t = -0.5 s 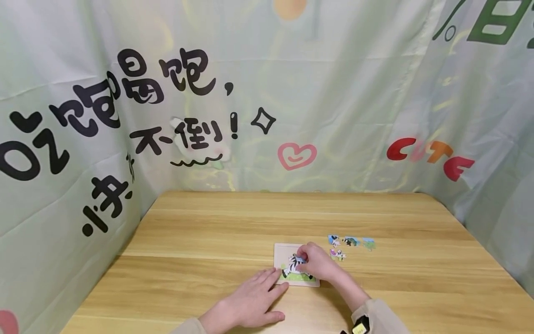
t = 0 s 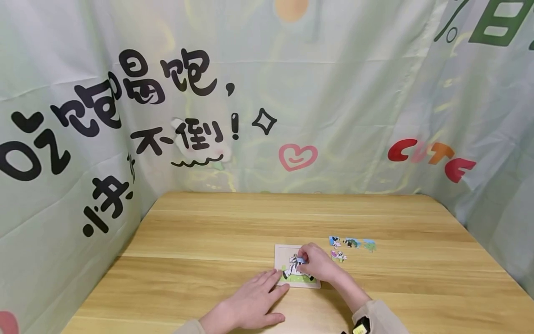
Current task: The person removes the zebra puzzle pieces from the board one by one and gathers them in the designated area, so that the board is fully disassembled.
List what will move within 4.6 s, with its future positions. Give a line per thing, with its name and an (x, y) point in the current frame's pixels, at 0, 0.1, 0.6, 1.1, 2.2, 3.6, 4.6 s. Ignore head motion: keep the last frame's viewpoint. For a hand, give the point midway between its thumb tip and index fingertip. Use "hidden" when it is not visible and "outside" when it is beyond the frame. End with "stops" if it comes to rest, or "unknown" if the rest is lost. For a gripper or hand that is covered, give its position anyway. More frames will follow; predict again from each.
zebra striped body puzzle piece: (296, 263) (296, 263) (297, 263) (296, 262) (302, 256) (357, 257) (356, 260)
right hand: (302, 267) (302, 266) (302, 267) (302, 266) (310, 258) (365, 257) (357, 256)

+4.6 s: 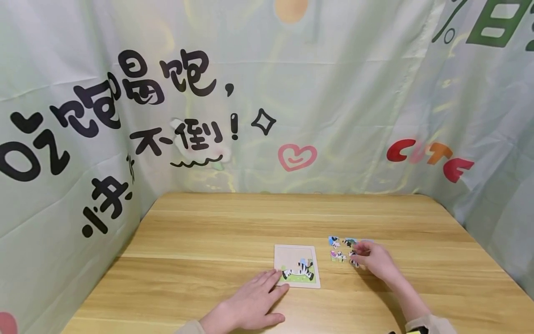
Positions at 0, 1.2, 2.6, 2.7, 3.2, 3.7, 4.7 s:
zebra rump and sky puzzle piece: (306, 265) (306, 265) (307, 262) (307, 261) (322, 254) (360, 250) (372, 262)
right hand: (356, 256) (314, 268) (313, 266) (312, 265) (327, 259) (366, 253) (382, 261)

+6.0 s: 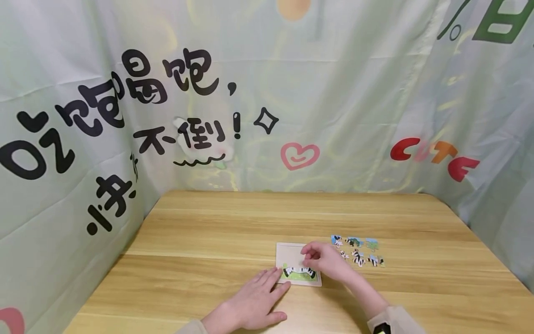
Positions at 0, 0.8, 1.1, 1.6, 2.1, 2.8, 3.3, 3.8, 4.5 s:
zebra front hoof corner puzzle piece: (286, 273) (286, 273) (286, 272) (285, 273) (285, 272) (289, 268) (325, 265) (346, 273) (342, 274)
right hand: (307, 261) (293, 276) (291, 277) (292, 276) (291, 275) (297, 267) (331, 265) (353, 274) (351, 273)

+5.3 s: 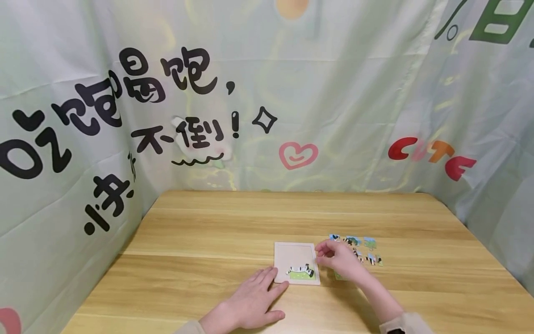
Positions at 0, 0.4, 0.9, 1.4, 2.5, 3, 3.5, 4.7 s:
zebra belly and grass puzzle piece: (297, 274) (297, 274) (296, 273) (294, 273) (331, 264) (364, 274) stops
right hand: (320, 258) (305, 269) (305, 276) (305, 274) (339, 267) (371, 274) (366, 272) (311, 270)

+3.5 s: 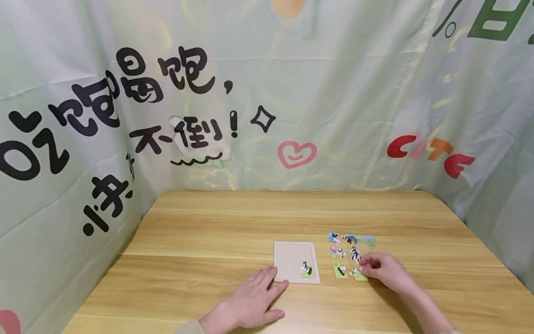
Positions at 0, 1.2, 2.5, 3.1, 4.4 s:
zebra hind leg corner puzzle piece: (307, 270) (307, 271) (312, 269) (359, 267) (379, 276)
right hand: (366, 271) (310, 269) (318, 266) (362, 266) (385, 279)

